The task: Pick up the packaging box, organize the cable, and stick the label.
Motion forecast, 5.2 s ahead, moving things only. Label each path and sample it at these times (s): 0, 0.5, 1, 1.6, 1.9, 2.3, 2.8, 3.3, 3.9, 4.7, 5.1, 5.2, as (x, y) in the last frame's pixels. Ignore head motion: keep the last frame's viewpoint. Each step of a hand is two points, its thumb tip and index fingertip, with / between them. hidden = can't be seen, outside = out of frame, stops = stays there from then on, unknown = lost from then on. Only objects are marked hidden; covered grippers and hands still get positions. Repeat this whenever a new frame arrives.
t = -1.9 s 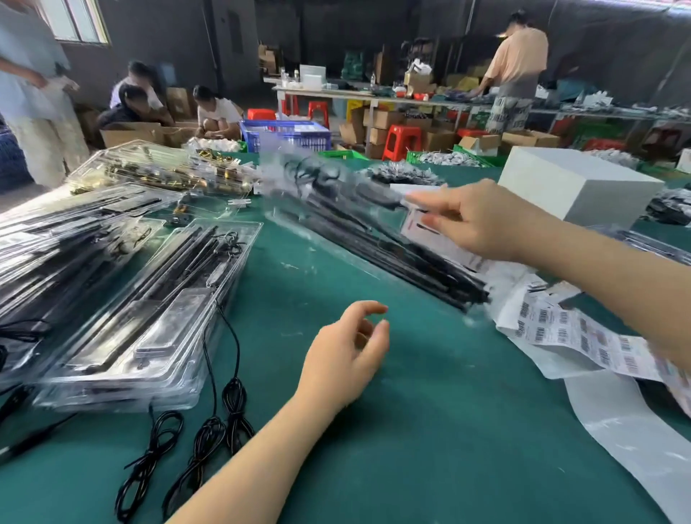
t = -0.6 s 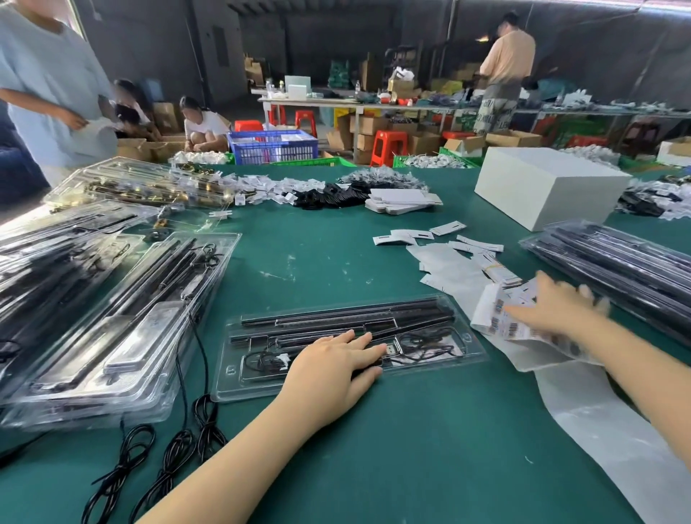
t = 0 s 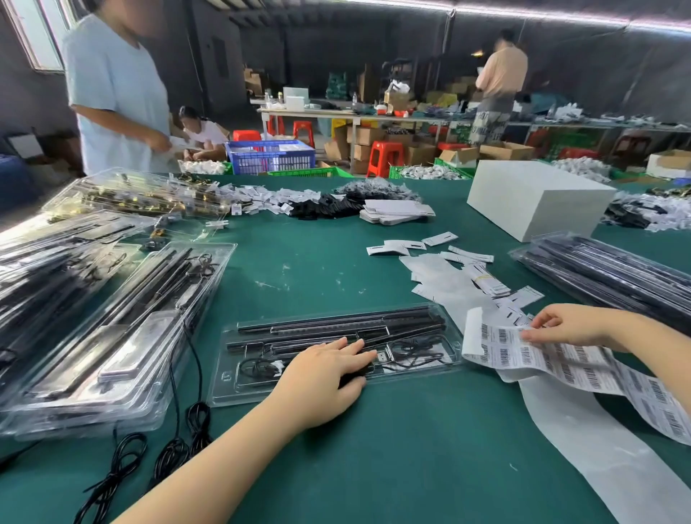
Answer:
sheet of barcode labels: (567, 362) (546, 283) (338, 277) (358, 310) (355, 303) (360, 317) (399, 310) (399, 314) (406, 324) (400, 330) (426, 327) (425, 327)
left hand: (363, 372)/(380, 345) (371, 370)/(379, 330) (326, 323)/(318, 311) (339, 337)/(341, 307) (349, 346)/(336, 300) (342, 353)/(344, 303) (366, 349)/(364, 332) (359, 343)/(331, 335) (363, 348)/(367, 319) (351, 332)/(354, 318) (381, 354)/(388, 336) (376, 351)/(385, 338)
right hand: (516, 340)/(527, 330) (496, 236)/(535, 252) (363, 201)/(349, 220) (386, 343)/(390, 331) (388, 344)/(384, 340) (399, 335)/(391, 341) (386, 350)/(388, 331) (380, 352)/(378, 336) (379, 350)/(377, 324) (370, 362)/(369, 338) (386, 345)/(390, 318) (383, 344)/(386, 323)

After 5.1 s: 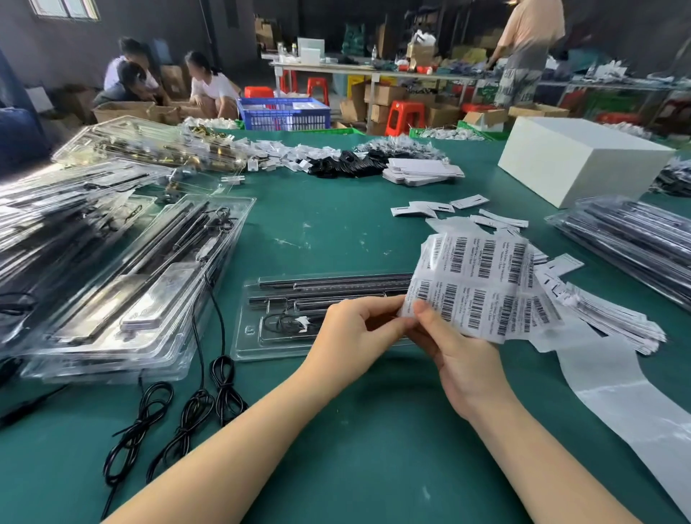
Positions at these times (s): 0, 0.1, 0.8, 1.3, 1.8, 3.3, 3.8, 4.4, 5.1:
clear blister pack of black rods: (362, 311) (362, 311) (362, 311) (362, 311) (362, 311) (362, 311) (370, 310) (392, 294) (399, 295)
sheet of barcode labels: (475, 285) (474, 285) (474, 260) (454, 274) (497, 244) (594, 302) stops
small barcode sticker: hidden hidden hidden (406, 295) (343, 256) (326, 218) (372, 253) (355, 269) (342, 275)
left hand: (415, 314)/(423, 296) (410, 311)/(420, 299) (396, 296)/(393, 282) (395, 306)/(400, 301) (327, 263)/(332, 263) (318, 231)/(317, 243) (323, 358)/(332, 299) (344, 315)/(339, 306) (322, 273)/(320, 283)
right hand: (422, 306)/(424, 278) (419, 304)/(419, 283) (431, 283)/(434, 271) (418, 296)/(411, 284) (467, 264)/(482, 242) (327, 247)/(332, 241) (389, 248)/(387, 255) (376, 266)/(372, 274) (360, 269)/(358, 277)

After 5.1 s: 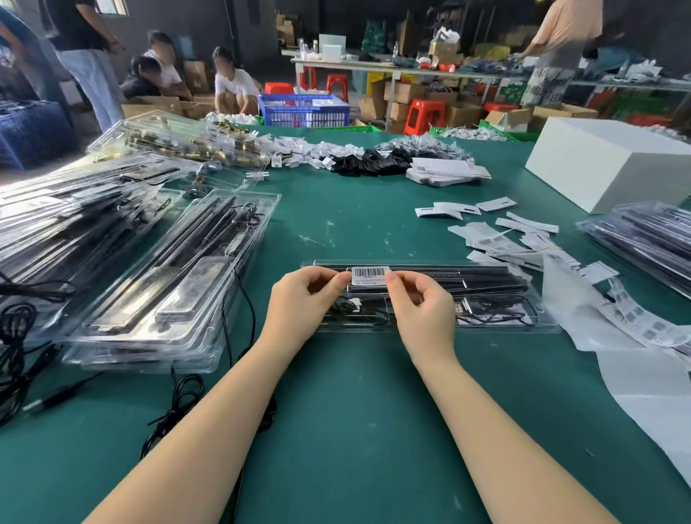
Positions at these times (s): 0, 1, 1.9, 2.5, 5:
clear blister pack of black rods: (426, 297) (426, 297) (428, 296) (443, 258) outside
small barcode sticker: (370, 276) (352, 307) hidden hidden hidden
left hand: (350, 272)/(347, 283) (341, 305)/(328, 303) (365, 319)/(372, 295) (354, 286)/(341, 262) unknown
right hand: (388, 270)/(386, 279) (366, 297)/(377, 298) (509, 295)/(527, 306) (543, 249)/(514, 243) unknown

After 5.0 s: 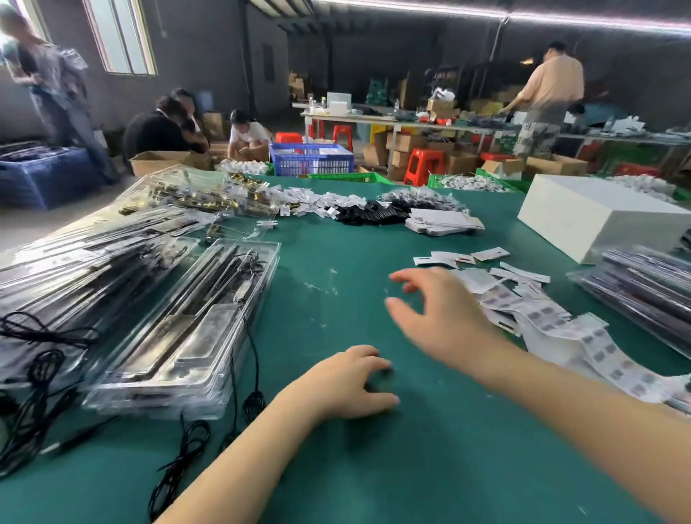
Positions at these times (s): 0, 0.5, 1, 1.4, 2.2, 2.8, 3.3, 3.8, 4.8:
clear blister pack of black rods: (189, 313) (269, 304) (344, 295) (409, 308) (364, 330) stops
bundled black USB cable: (253, 408) (253, 408) (379, 406) (428, 402) (479, 410) (435, 278) (422, 307) (388, 311) (426, 311)

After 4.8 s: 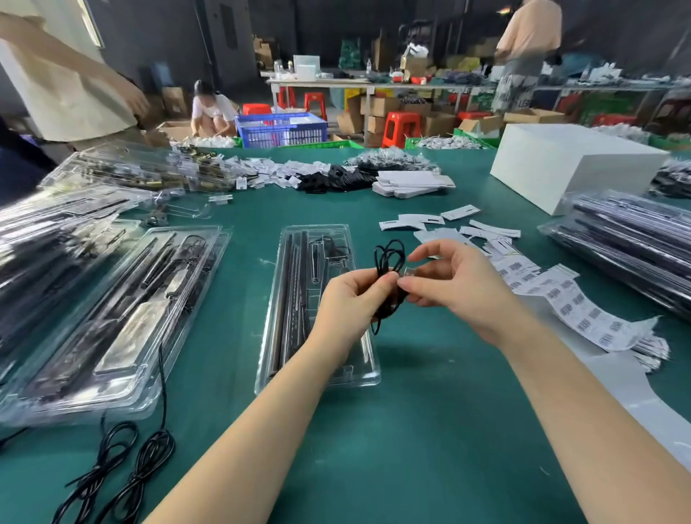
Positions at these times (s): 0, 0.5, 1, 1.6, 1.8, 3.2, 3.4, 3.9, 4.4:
bundled black USB cable: (389, 277) (391, 276) (382, 273) (414, 283) (419, 288) (377, 321) (378, 318) (362, 339) (356, 335)
left hand: (393, 274)/(403, 288) (395, 282)/(402, 290) (378, 279)/(392, 298) (397, 331)/(382, 269) (394, 329)/(396, 316) (365, 380)/(340, 368) (352, 363)/(330, 361) (334, 351)/(320, 358) (333, 347)/(320, 354)
right hand: (399, 285)/(407, 265) (407, 268)/(408, 248) (381, 275)/(391, 271) (411, 265)/(407, 274) (416, 270)/(405, 278) (369, 311)/(379, 320) (373, 306)/(388, 317) (348, 315)/(367, 324) (336, 314)/(354, 340)

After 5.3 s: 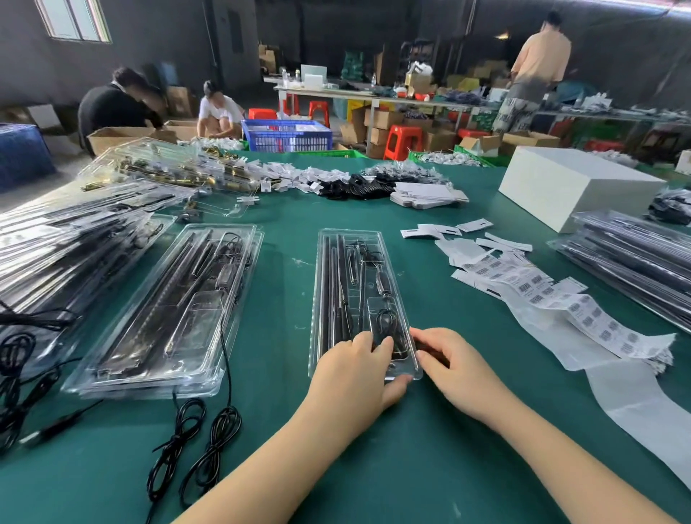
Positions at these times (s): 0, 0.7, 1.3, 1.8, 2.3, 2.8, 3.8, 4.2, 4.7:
sheet of barcode labels: (564, 303) (559, 294) (540, 297) (537, 302) stops
small white instruction leaflet: hidden hidden hidden (573, 296) (494, 295) (434, 333) (417, 349) (407, 321) (386, 317)
left hand: (408, 370)/(386, 333) (403, 370)/(390, 332) (399, 374)/(383, 354) (398, 377)/(384, 356) (398, 356)/(381, 342) (388, 335)/(378, 343) (389, 332)/(376, 343) (386, 354)/(374, 360) (383, 335)/(371, 341)
right hand: (416, 356)/(402, 331) (547, 297)/(586, 301) (570, 294)/(562, 283) (572, 308)/(592, 307) (481, 279)/(477, 271) (424, 330)/(423, 325) (406, 345)/(408, 341) (397, 312)/(395, 312) (386, 312)/(376, 309)

